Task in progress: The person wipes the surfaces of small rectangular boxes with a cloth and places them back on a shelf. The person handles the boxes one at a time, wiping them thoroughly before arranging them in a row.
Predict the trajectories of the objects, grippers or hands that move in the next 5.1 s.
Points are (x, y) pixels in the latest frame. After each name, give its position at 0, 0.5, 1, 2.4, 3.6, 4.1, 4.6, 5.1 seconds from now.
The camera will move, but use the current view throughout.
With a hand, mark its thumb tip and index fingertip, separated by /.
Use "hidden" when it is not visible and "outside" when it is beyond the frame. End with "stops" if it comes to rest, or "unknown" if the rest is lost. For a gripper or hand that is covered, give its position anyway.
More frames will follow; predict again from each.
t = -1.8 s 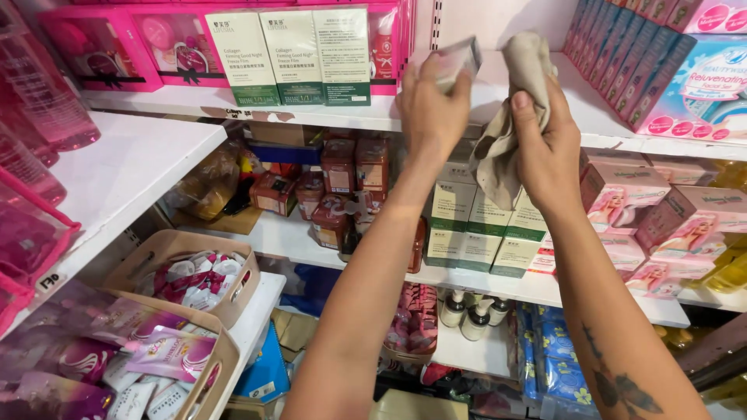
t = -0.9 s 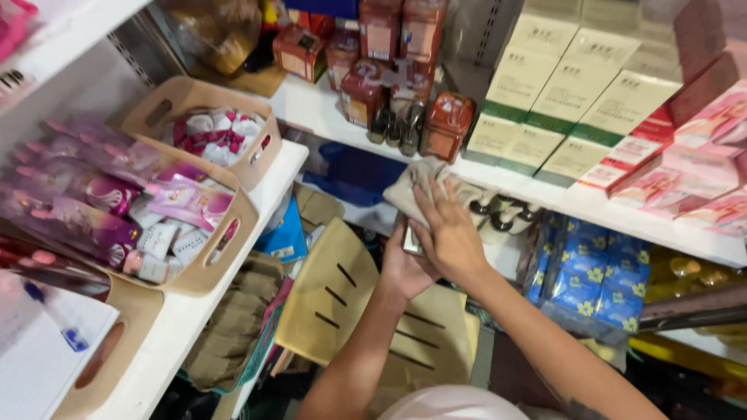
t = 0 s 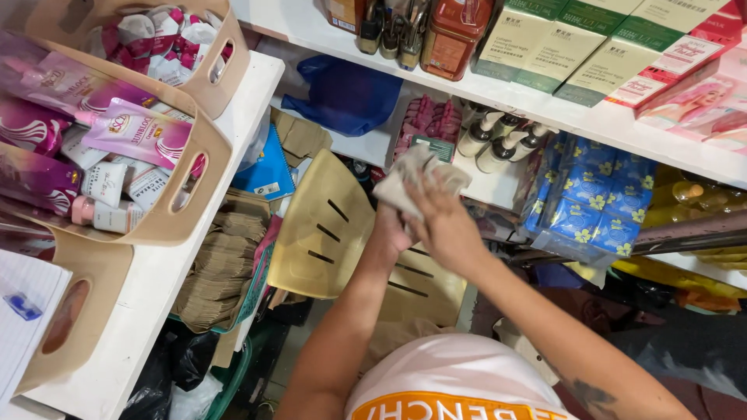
beige cloth: (414, 183) (476, 162) (460, 155) (428, 146) outside outside outside outside
cream and green collagen box: (427, 175) (425, 190) (438, 166) (424, 194) hidden outside outside outside
left hand: (399, 183)/(425, 179) (399, 175)/(431, 183) (398, 167)/(433, 187) (402, 169)/(433, 173) unknown
right hand: (408, 215)/(414, 175) (477, 144)/(470, 145) (456, 186)/(470, 142) (429, 169)/(436, 133) outside outside outside outside

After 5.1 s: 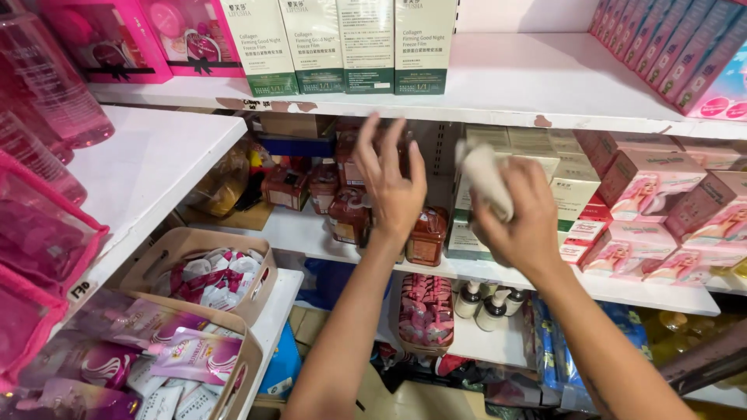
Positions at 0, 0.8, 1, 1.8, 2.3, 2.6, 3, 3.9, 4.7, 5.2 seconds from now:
beige cloth: (486, 178) (522, 197) (522, 198) (533, 221) (504, 330) (539, 330) (458, 311) (450, 345) (472, 350) (473, 409)
cream and green collagen box: (532, 146) (532, 146) (537, 155) (551, 171) (505, 249) (462, 302) (460, 347) (445, 376) (471, 386) (477, 364)
cream and green collagen box: (487, 140) (487, 140) (487, 140) (495, 156) (491, 165) (491, 165) (491, 165) hidden hidden hidden
left hand: (412, 144)/(398, 119) (496, 186)/(502, 152) (500, 191)/(502, 158) (495, 184)/(467, 167) (480, 233)/(506, 239) (432, 283)/(475, 288) (448, 322)/(476, 321) (430, 349)/(455, 346) (451, 353)/(482, 353) (455, 357)/(481, 365)
right hand: (480, 191)/(497, 166) (529, 214)/(547, 155) (536, 215)/(547, 165) (545, 240)/(562, 194) (527, 342)/(522, 299) (542, 315)/(535, 293) (458, 340)/(458, 305) (449, 375)/(446, 340) (463, 383)/(458, 345) outside/(470, 405)

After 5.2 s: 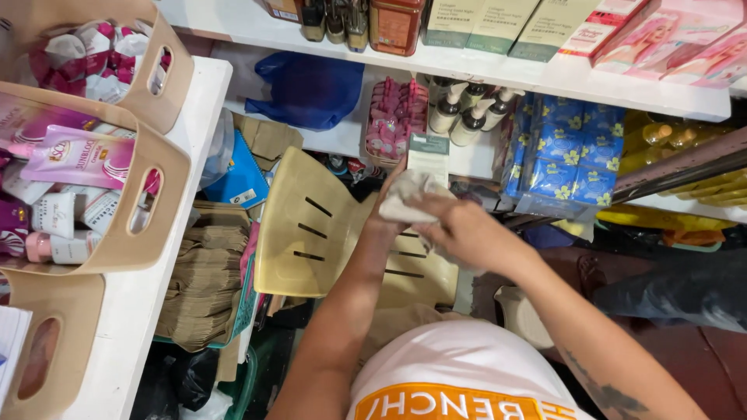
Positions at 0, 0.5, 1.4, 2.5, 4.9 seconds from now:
beige cloth: (411, 197) (426, 151) (442, 210) (465, 125) hidden
cream and green collagen box: (427, 163) (420, 189) (421, 161) (439, 178) hidden
left hand: (404, 156)/(431, 164) (408, 158)/(435, 158) (417, 152)/(411, 143) (419, 152)/(435, 153) unknown
right hand: (419, 229)/(408, 194) (415, 191)/(416, 153) (442, 180)/(435, 167) (464, 155)/(468, 120) unknown

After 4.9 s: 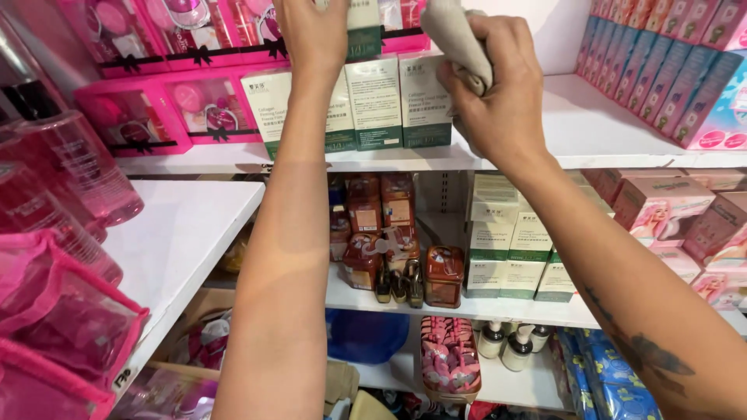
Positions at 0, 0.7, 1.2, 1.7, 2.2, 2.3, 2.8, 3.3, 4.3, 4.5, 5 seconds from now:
beige cloth: (458, 47) (494, 266) (551, 275) (589, 359) outside outside (484, 417) (488, 406) outside outside outside
cream and green collagen box: (362, 23) (347, 44) stops
cream and green collagen box: (495, 188) (495, 188) (495, 206) (568, 294) (495, 379) (488, 394) outside outside outside outside outside
left hand: outside (428, 157)/(423, 147) (524, 218)/(459, 196) (549, 333)/(507, 301) (476, 395)/(506, 387) (466, 408)/(503, 410) (462, 419)/(488, 408) outside/(491, 417) outside outside outside
right hand: (448, 70)/(463, 33) (501, 297)/(494, 261) (579, 263)/(570, 248) (630, 305)/(597, 286) outside outside outside outside/(487, 408) outside/(526, 419) outside outside

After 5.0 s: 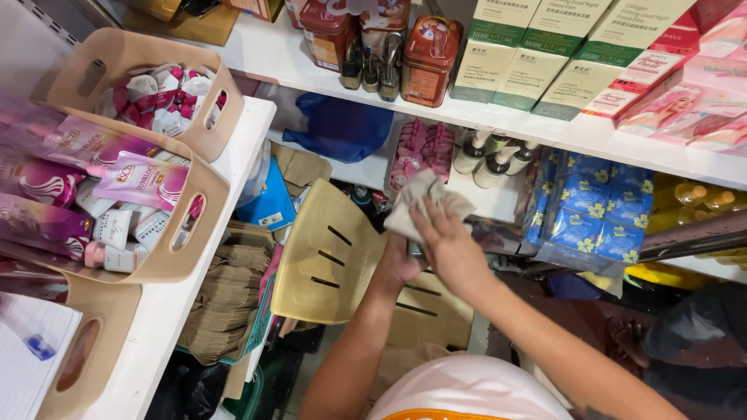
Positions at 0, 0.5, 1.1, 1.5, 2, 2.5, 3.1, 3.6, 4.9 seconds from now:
beige cloth: (423, 204) (438, 169) (429, 220) outside hidden outside outside (582, 52) (571, 211)
cream and green collagen box: (418, 239) (433, 220) (396, 160) outside outside outside hidden hidden hidden
cream and green collagen box: (633, 28) (633, 28) (633, 28) (633, 28) (633, 28) (633, 28) (633, 28) (633, 28) (501, 139)
left hand: (406, 213)/(431, 207) (411, 199)/(441, 201) (369, 167)/(404, 158) outside unknown
right hand: (423, 244)/(416, 207) (446, 203)/(439, 170) (433, 242)/(424, 207) outside unknown

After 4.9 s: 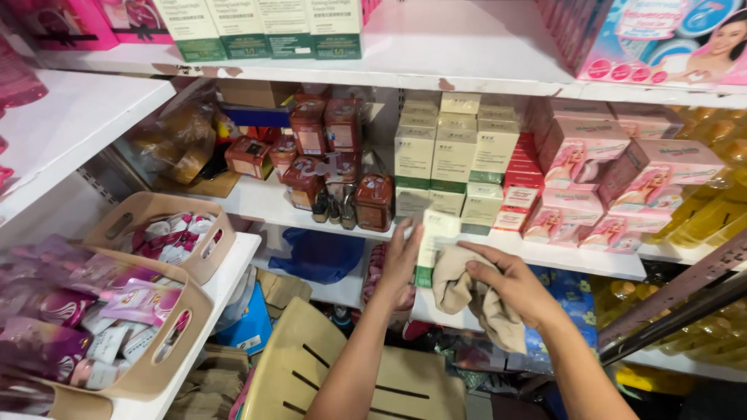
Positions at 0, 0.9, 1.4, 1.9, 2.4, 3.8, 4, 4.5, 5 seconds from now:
beige cloth: (476, 294) (368, 355) (385, 306) (430, 324) (386, 340) (369, 290) (377, 296) (374, 306) (374, 330)
cream and green collagen box: (437, 247) (393, 318) (398, 340) (385, 327) (391, 321) (394, 327) (393, 331) (395, 324) (402, 307)
left hand: (420, 229)/(420, 217) (367, 308)/(398, 315) (387, 312)/(407, 312) (365, 312)/(389, 311) (380, 322)/(397, 321) (368, 306)/(397, 310) (375, 308)/(397, 310) (374, 310)/(398, 317) (384, 315)/(394, 306)
right hand: (470, 268)/(460, 249) (376, 380)/(361, 349) (388, 334)/(381, 303) (428, 311)/(419, 310) (399, 363)/(391, 328) (380, 321)/(368, 290) (383, 323)/(375, 295) (385, 335)/(375, 308) (386, 360)/(372, 327)

